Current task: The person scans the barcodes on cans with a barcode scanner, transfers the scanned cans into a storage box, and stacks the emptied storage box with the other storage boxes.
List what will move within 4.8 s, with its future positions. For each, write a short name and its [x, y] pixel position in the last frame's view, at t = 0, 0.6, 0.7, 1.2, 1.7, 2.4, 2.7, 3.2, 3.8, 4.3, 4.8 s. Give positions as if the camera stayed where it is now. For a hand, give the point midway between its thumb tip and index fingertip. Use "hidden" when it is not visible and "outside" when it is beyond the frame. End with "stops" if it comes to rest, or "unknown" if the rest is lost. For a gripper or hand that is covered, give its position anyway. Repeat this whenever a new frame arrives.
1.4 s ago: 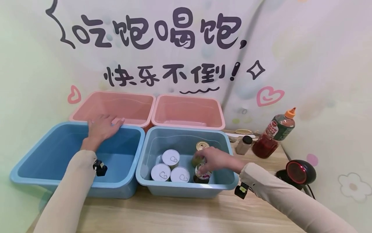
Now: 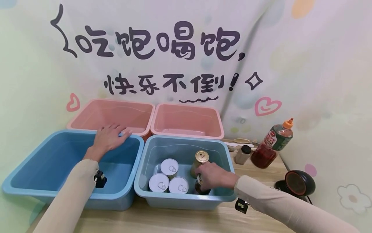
glass jar with pink label and patterned lid: [202, 184] [207, 174] [209, 170] [225, 156] [243, 152] [264, 166] [270, 170] [277, 174] stops
right hand: [200, 184] [208, 166] [210, 162] [227, 150] [245, 143] [267, 157] [273, 161] [281, 166] [283, 167] [283, 165] [286, 162]

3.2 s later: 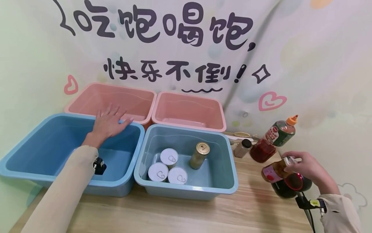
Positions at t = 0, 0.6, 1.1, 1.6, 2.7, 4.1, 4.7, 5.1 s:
glass jar with pink label and patterned lid: [278, 170] [279, 171] [278, 170] [279, 170] [280, 169] [284, 171] [283, 170] [282, 161]
right hand: [283, 163] [284, 164] [285, 161] [288, 159] [288, 159] [291, 162] [291, 161] [287, 149]

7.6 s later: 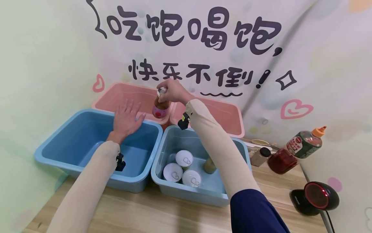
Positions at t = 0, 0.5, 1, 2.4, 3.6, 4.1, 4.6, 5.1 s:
glass jar with pink label and patterned lid: [162, 104] [158, 112] [155, 115] [156, 116] stops
tall clear can with gold lid: [210, 166] [210, 166] [210, 166] [210, 166] [210, 166] [210, 166] [219, 161] [219, 161]
right hand: [157, 94] [152, 111] [150, 116] [150, 115] [198, 131] [213, 147] [213, 153] [211, 156]

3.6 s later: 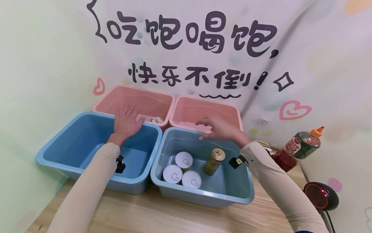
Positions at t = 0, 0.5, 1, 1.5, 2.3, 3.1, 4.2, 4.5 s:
tall clear can with gold lid: [214, 161] [214, 161] [216, 161] [217, 162] [219, 163] [234, 152] [267, 153] [279, 161]
right hand: [196, 132] [211, 148] [212, 154] [210, 157] [214, 157] [234, 145] [281, 147] [291, 157]

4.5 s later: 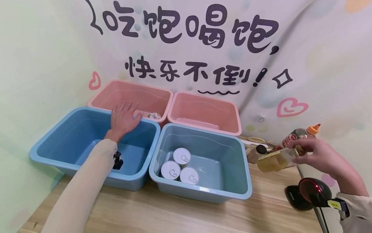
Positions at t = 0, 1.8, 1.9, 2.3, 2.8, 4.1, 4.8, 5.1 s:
tall clear can with gold lid: [281, 159] [296, 182] [296, 182] [295, 178] [290, 166] [241, 119] [213, 107] [200, 103]
right hand: [289, 154] [305, 173] [304, 172] [303, 168] [295, 154] [240, 107] [211, 94] [197, 90]

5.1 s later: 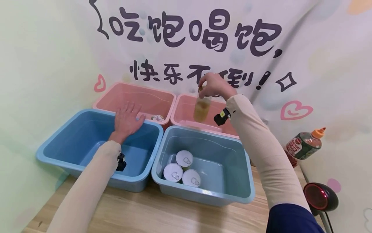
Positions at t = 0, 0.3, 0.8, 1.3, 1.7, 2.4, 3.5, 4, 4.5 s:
tall clear can with gold lid: [203, 106] [194, 102] [176, 98] [167, 95] [164, 99] [162, 106] [159, 110] stops
right hand: [200, 93] [190, 91] [172, 87] [163, 85] [159, 91] [156, 102] [153, 107] [155, 114] [154, 112]

